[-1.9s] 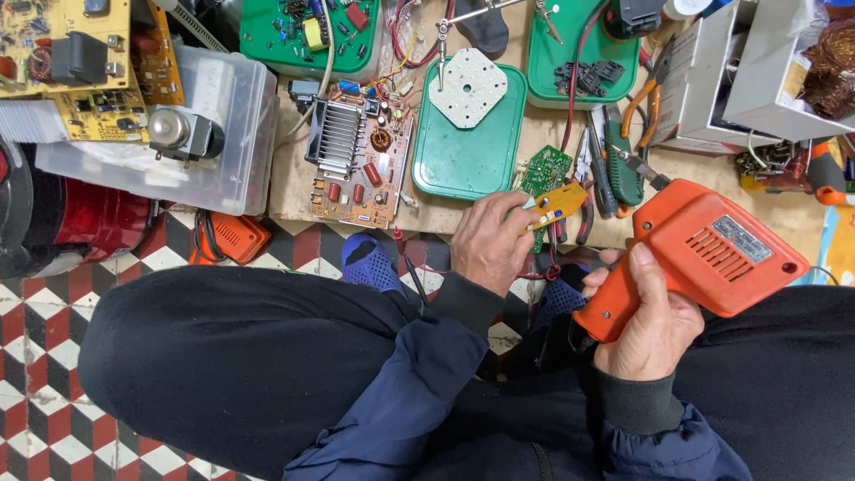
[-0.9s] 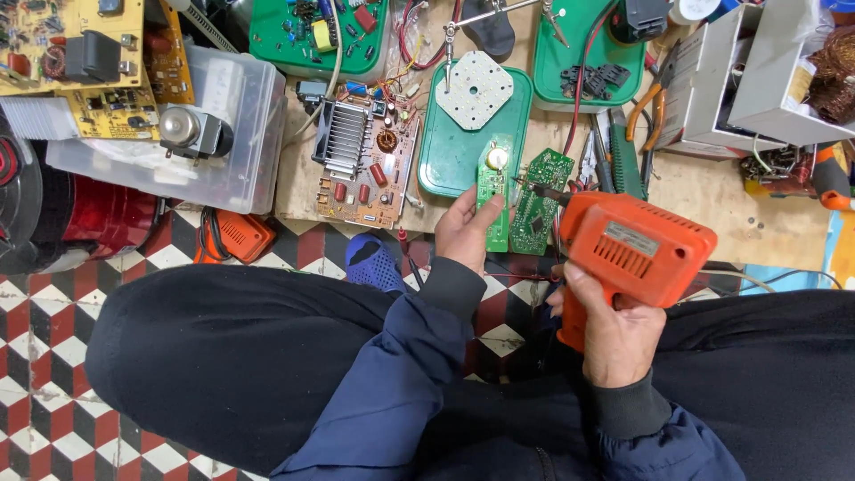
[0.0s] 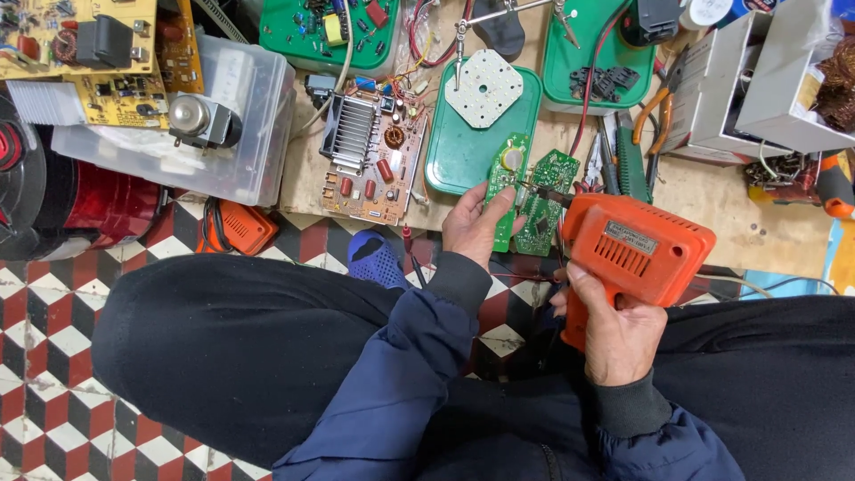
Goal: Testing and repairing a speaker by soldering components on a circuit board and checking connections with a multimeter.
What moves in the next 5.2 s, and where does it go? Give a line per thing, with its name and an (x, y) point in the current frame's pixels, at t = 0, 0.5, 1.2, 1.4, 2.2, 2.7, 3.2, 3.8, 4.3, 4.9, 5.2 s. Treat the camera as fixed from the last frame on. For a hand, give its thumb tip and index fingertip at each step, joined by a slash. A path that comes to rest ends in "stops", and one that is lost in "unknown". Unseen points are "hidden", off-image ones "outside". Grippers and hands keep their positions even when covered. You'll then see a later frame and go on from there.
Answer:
right hand: (574, 265)/(584, 267) (573, 269)/(581, 274) (574, 269)/(580, 274) (575, 268)/(581, 275) (573, 267)/(572, 282) (574, 268)/(578, 279) (576, 269)/(583, 275) (577, 268)/(583, 277) (576, 268)/(580, 281) (583, 271)/(593, 273) (580, 268)/(589, 268)

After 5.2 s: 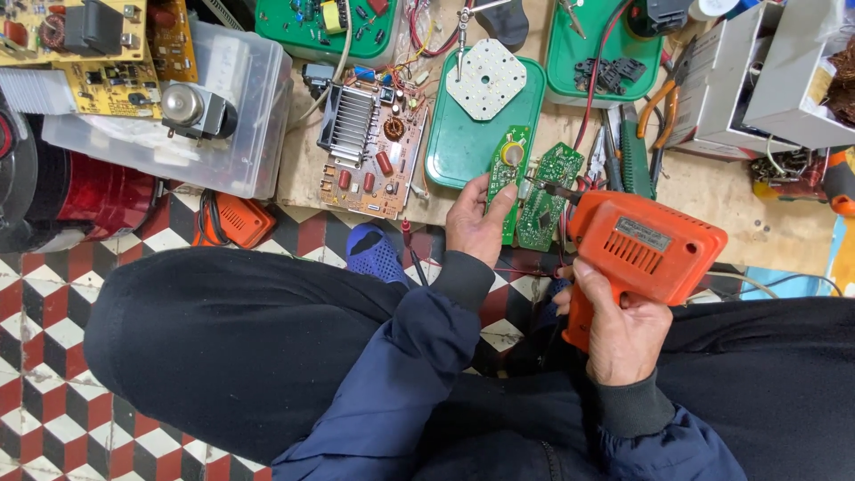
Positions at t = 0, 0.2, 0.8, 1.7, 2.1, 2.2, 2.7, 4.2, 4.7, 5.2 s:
orange soldering gun: (636, 249) (629, 249) (618, 253) (618, 251) (628, 250) (634, 251) (630, 251) (656, 252) stops
left hand: (514, 189)/(501, 176) (513, 190)/(502, 180) (517, 189)/(507, 182) (527, 194)/(511, 182) (526, 201)/(504, 185) (526, 201)/(505, 184) (523, 201)/(504, 180) (513, 189)/(501, 178) (502, 184)/(504, 177) (498, 181)/(502, 178)
right hand: (583, 265)/(593, 265) (576, 268)/(591, 264) (553, 275)/(582, 262) (560, 271)/(585, 257) (575, 263)/(584, 267) (579, 262)/(585, 268) (579, 268)/(589, 272) (601, 265)/(612, 265) (601, 258)/(609, 256) (595, 257)/(605, 253)

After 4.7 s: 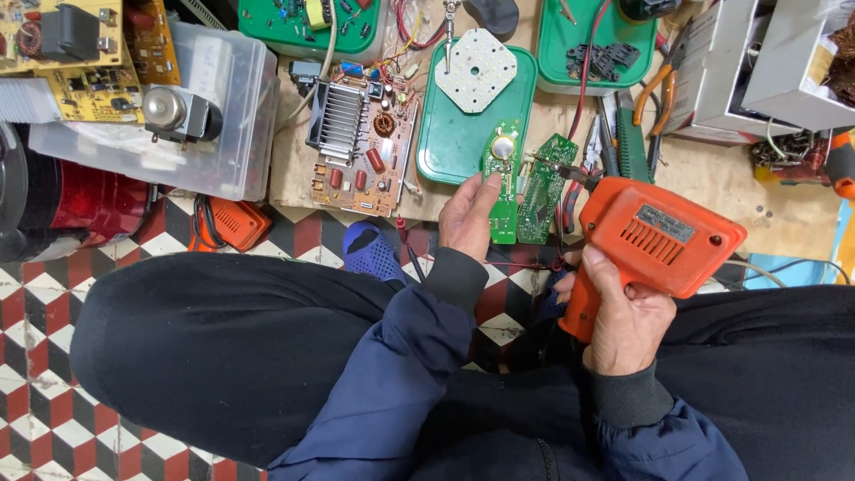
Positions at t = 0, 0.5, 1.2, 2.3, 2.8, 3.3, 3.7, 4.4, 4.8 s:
orange soldering gun: (649, 239) (643, 238) (637, 235) (631, 235) (762, 266) (777, 266) (745, 263) (739, 258) (739, 258)
narrow green circuit board with round knob: (502, 180) (501, 181) (505, 179) (502, 180) (507, 195) (503, 201) (486, 193) stops
red multimeter probe: (401, 230) (401, 230) (401, 230) (401, 230) (401, 230) (401, 230) (401, 230) (403, 247) (405, 260)
left hand: (493, 179)/(496, 172) (490, 176)/(494, 174) (493, 175)/(494, 171) (497, 176)/(486, 168) (507, 171)/(487, 168) (493, 189)/(476, 180) (479, 182)/(463, 171) (433, 167)/(433, 167) (580, 337)/(573, 269)
right hand: (593, 250)/(601, 248) (588, 250)/(598, 245) (589, 250)/(598, 246) (594, 250)/(594, 252) (699, 246)/(681, 260) (718, 244)/(692, 268) (697, 256)/(711, 275) (550, 269)/(556, 261) (598, 237)/(594, 270)

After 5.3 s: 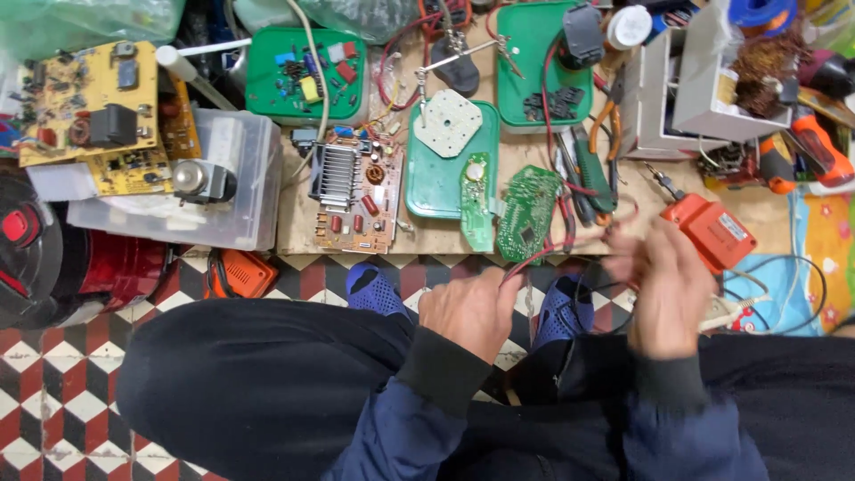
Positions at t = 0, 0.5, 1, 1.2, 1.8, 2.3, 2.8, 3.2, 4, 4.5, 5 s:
red multimeter probe: (518, 269) (479, 277) (551, 267) (553, 276) (538, 268) (523, 270) (458, 246) (423, 215) stops
black multimeter probe: hidden hidden hidden (557, 284) (548, 303) (636, 369) (572, 199) (538, 213) (530, 207) (528, 214) (526, 213)
left hand: (517, 281)/(494, 296) (613, 248)/(605, 229) (549, 302)/(535, 251) (548, 293)/(541, 264) (525, 271)/(526, 262) (491, 271)/(489, 259) (467, 210)/(462, 172) (451, 208)/(448, 200) (459, 200)/(459, 195) (450, 197)/(448, 192) (450, 194)/(446, 192)
right hand: (653, 237)/(645, 222) (587, 315)/(592, 313) (637, 212)/(607, 213) (625, 224)/(588, 229) (516, 308)/(511, 283) (654, 324)/(645, 351) (540, 185)/(550, 188) (508, 205)/(511, 196) (502, 197)/(502, 192) (500, 199)/(499, 196) (496, 202)/(497, 199)

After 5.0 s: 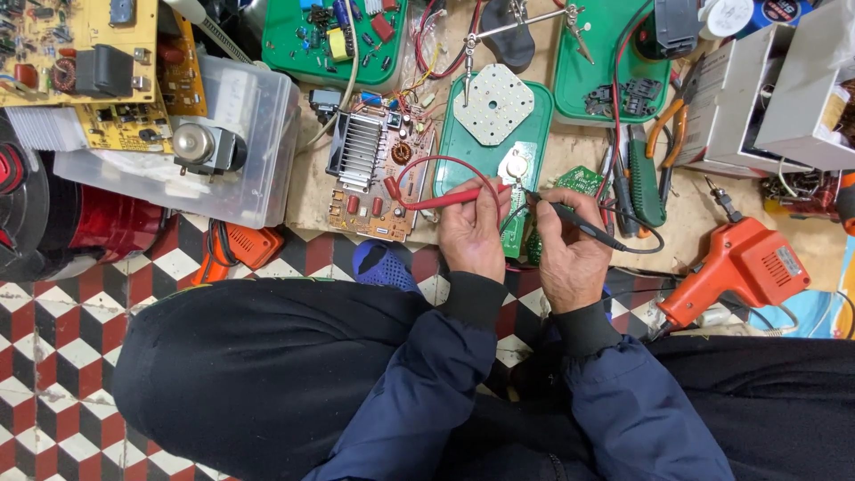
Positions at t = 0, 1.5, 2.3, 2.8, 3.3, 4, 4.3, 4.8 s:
red multimeter probe: (456, 198) (463, 197) (482, 212) (482, 210) (455, 202) stops
black multimeter probe: (574, 219) (576, 220) (584, 240) (592, 240) (562, 221) (563, 217) (563, 216) (559, 223)
left hand: (489, 184)/(484, 179) (494, 185)/(490, 177) (514, 212)/(510, 199) (519, 209)/(515, 197) (483, 196)/(483, 187) stops
right hand: (544, 203)/(544, 200) (543, 202)/(542, 196) (557, 233)/(560, 220) (561, 230)/(564, 219) (529, 207)/(528, 200) (534, 201)/(537, 199) (534, 201)/(537, 198) (528, 205)/(531, 201)

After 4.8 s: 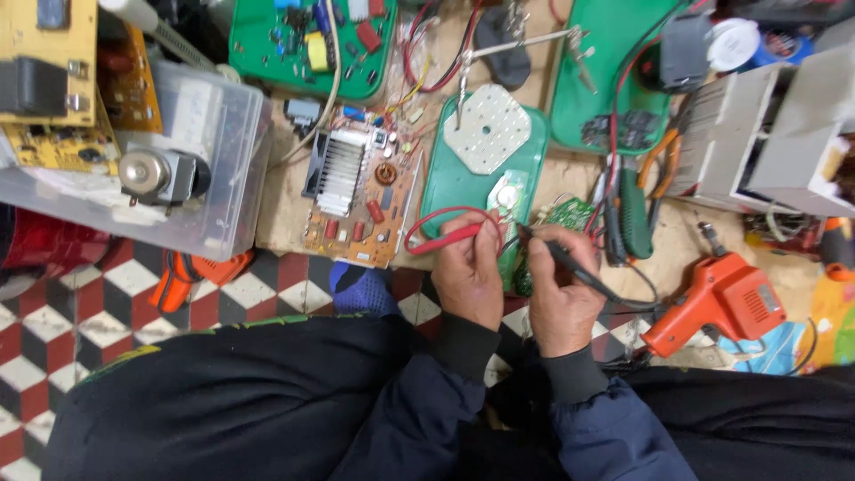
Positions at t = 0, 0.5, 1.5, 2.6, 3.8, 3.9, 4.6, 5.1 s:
narrow green circuit board with round knob: (505, 220) (505, 220) (505, 220) (505, 220) (513, 240) (512, 241) stops
red multimeter probe: (452, 238) (486, 235) (434, 223) (506, 345) (482, 370) (482, 375) (487, 358) (485, 356)
black multimeter probe: (569, 263) (607, 276) (586, 252) (623, 288) (632, 297) (630, 302) (618, 301) (603, 296)
left hand: (491, 222)/(488, 216) (531, 233)/(526, 220) (462, 225)/(467, 209) (473, 341)/(483, 320) (536, 286)/(509, 250) (534, 288)/(516, 255) (529, 275)/(519, 262) (524, 273)/(504, 245)
right hand: (536, 240)/(539, 235) (573, 257)/(578, 240) (551, 233)/(554, 227) (582, 250)/(582, 242) (596, 270)/(591, 259) (598, 276)/(592, 266) (585, 279)/(585, 264) (570, 281)/(573, 270)

